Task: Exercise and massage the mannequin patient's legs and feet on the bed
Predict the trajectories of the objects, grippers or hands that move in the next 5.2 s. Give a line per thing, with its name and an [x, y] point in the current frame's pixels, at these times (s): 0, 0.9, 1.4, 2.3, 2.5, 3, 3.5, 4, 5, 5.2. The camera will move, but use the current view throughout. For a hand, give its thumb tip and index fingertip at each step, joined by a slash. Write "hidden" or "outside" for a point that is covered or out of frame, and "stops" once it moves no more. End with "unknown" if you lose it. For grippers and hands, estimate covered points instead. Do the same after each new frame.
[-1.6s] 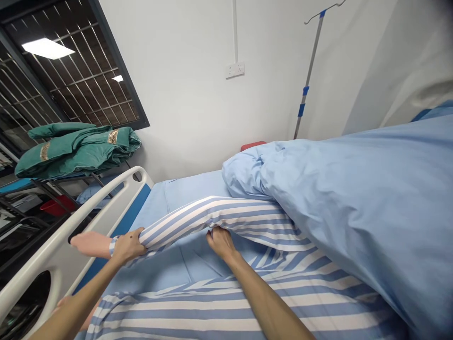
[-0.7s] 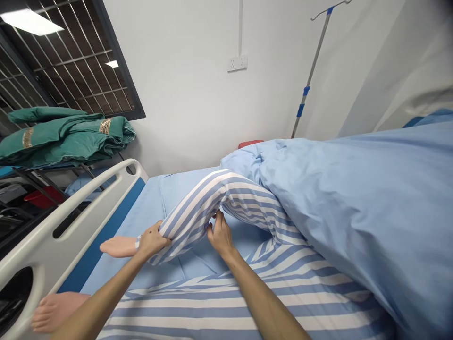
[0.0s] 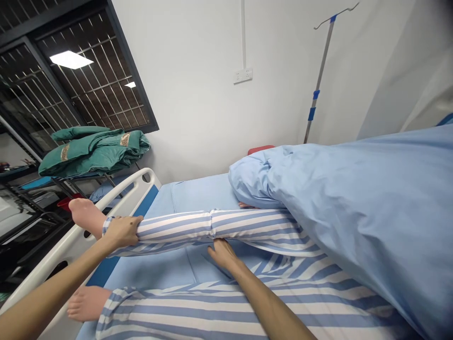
mannequin leg in striped pajamas: [209, 225] [224, 198] [227, 193] [209, 221] [216, 209] [230, 190] [217, 211] [207, 222] [210, 238] [212, 242]
left hand: [134, 236]/[141, 226] [180, 246]/[180, 235] [181, 242]/[181, 232] [138, 239]/[144, 228] [154, 247]/[158, 235] [190, 246]/[189, 235] [156, 254]/[158, 238] [140, 254]/[142, 240] [147, 249]/[151, 238] [149, 252]/[154, 242]
right hand: [210, 247]/[211, 242] [224, 226]/[224, 212] [226, 226]/[226, 210] [211, 243]/[210, 237] [217, 230]/[217, 224] [226, 227]/[227, 208] [201, 241]/[201, 223] [188, 246]/[192, 242] [183, 255]/[185, 257] [186, 244]/[184, 238]

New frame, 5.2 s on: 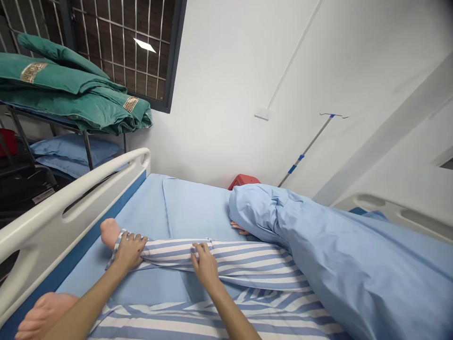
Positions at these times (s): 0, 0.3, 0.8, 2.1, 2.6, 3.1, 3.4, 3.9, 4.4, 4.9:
mannequin leg in striped pajamas: [211, 257] [210, 255] [208, 258] [215, 269] stops
mannequin leg in striped pajamas: [198, 322] [198, 322] [198, 322] [198, 322] [198, 322] [198, 322] [198, 322] [204, 339] [222, 333] [259, 311]
left hand: [139, 254]/[146, 242] [139, 255]/[146, 241] [132, 253]/[142, 241] [125, 269]/[130, 271] unknown
right hand: [195, 257]/[192, 249] [193, 244]/[191, 244] [189, 243]/[187, 240] [207, 309]/[201, 309] [207, 312]/[203, 312] unknown

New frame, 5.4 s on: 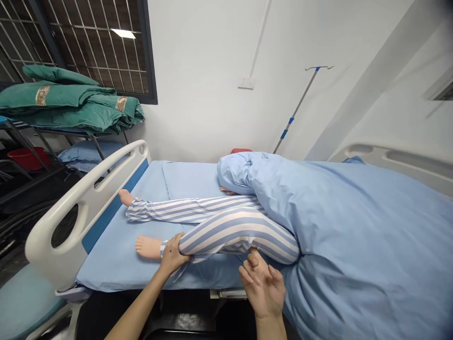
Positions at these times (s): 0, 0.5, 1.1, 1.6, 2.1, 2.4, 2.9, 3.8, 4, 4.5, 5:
mannequin leg in striped pajamas: [237, 230] [228, 243] [213, 253] [232, 246] [239, 232] [236, 234] [223, 248] [231, 243] [238, 236] [234, 242] [216, 250]
left hand: [186, 254]/[187, 236] [159, 250]/[166, 232] [127, 250]/[144, 234] [153, 256]/[160, 236] [185, 257]/[185, 241] [178, 255]/[180, 239] [136, 247]/[148, 232] [166, 266]/[172, 243] [180, 263]/[182, 242] [167, 259]/[171, 241] [134, 255]/[144, 241]
right hand: [266, 264]/[258, 254] [255, 274]/[248, 267] [224, 270]/[223, 275] [254, 269]/[250, 273] [268, 262]/[262, 261] [265, 262]/[256, 258] [232, 267]/[230, 269] [247, 266]/[245, 273] [254, 262]/[253, 266] [247, 263]/[244, 267] [222, 266]/[220, 272]

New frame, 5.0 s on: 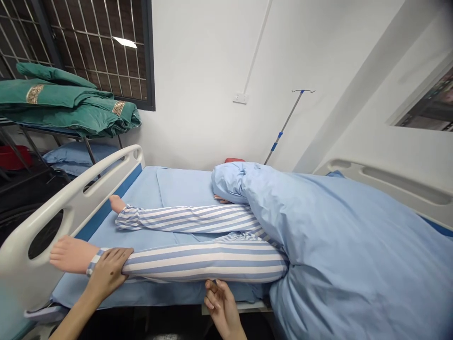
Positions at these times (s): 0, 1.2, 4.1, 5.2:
mannequin leg in striped pajamas: [211, 261] [202, 260] [194, 267] [183, 265]
left hand: [122, 267]/[135, 251] [115, 261]/[129, 248] [104, 271]/[98, 268] [93, 259]/[92, 266]
right hand: [216, 279]/[214, 285] [202, 276]/[199, 279] unknown

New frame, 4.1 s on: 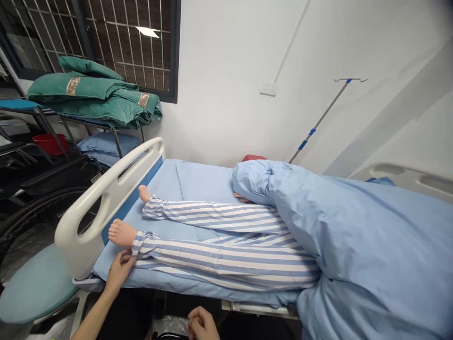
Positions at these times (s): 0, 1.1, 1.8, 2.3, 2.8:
mannequin leg in striped pajamas: [216, 263] [205, 259] [209, 262] stops
left hand: [135, 255]/[129, 251] [127, 244]/[125, 249] [132, 244]/[129, 244] [150, 206]/[145, 207] [156, 218]/[152, 218]

